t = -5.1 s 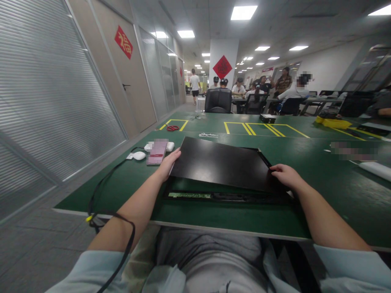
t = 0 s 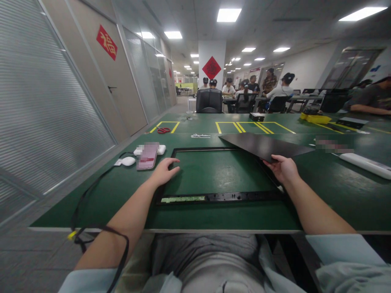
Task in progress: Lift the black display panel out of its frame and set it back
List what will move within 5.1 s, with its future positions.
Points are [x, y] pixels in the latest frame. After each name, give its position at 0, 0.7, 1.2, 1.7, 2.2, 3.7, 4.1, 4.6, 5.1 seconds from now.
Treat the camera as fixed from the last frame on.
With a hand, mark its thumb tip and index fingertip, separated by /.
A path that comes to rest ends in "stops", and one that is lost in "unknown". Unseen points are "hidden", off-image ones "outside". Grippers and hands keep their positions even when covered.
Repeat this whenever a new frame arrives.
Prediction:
black display panel: hidden [237, 151] [236, 151] [226, 153] [228, 153] [220, 155] [212, 157] [209, 161] [211, 162]
left hand: [180, 168]/[180, 163] [173, 160]/[170, 155] [171, 156]/[170, 153] [166, 153]/[166, 151] [164, 152]/[162, 150] [163, 154]/[163, 153] [159, 151]/[162, 151] unknown

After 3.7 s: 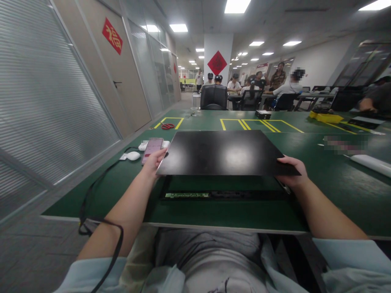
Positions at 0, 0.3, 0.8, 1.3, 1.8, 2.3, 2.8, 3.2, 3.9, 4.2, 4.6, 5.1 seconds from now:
black display panel: [225, 152] [216, 154] [213, 158] [215, 160] [217, 162] [219, 164] stops
right hand: [277, 161]/[272, 154] [271, 164]/[266, 157] [269, 163]/[264, 159] [270, 161]/[270, 157] [272, 162]/[271, 157] [276, 162]/[276, 158] [277, 163]/[274, 158] [277, 164]/[274, 159] [277, 164]/[273, 160] [276, 165]/[272, 161] [275, 165]/[270, 160] [271, 168]/[267, 166]

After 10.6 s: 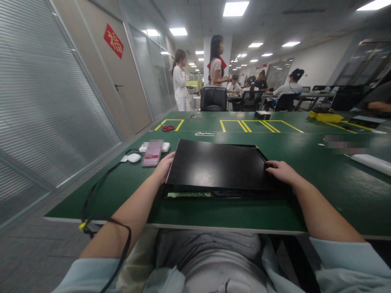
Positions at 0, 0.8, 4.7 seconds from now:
black display panel: [220, 164] [220, 164] [286, 149]
left hand: [182, 155]/[182, 150] [181, 156]/[183, 151] [182, 167]/[182, 161]
right hand: [267, 169]/[264, 164] [267, 169]/[264, 164] [295, 156]/[299, 153]

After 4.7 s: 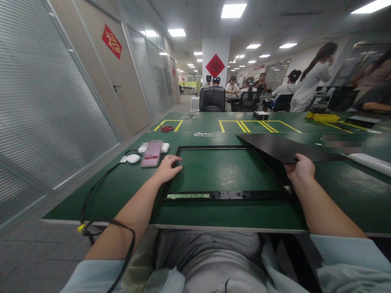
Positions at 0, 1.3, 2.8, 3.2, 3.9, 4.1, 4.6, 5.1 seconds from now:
black display panel: [285, 149] [279, 148] [272, 146] [253, 149] [227, 156] [224, 157] [219, 159] [219, 161]
left hand: [181, 167]/[182, 162] [181, 168]/[183, 162] [181, 168]/[182, 163] [180, 164]/[180, 158] [172, 154]/[176, 154] [174, 156]/[175, 154] [176, 159]/[177, 156] [178, 160]/[179, 156]
right hand: [293, 155]/[297, 153] [282, 156]/[279, 155] [279, 155]/[280, 153] [275, 157]/[274, 151] unknown

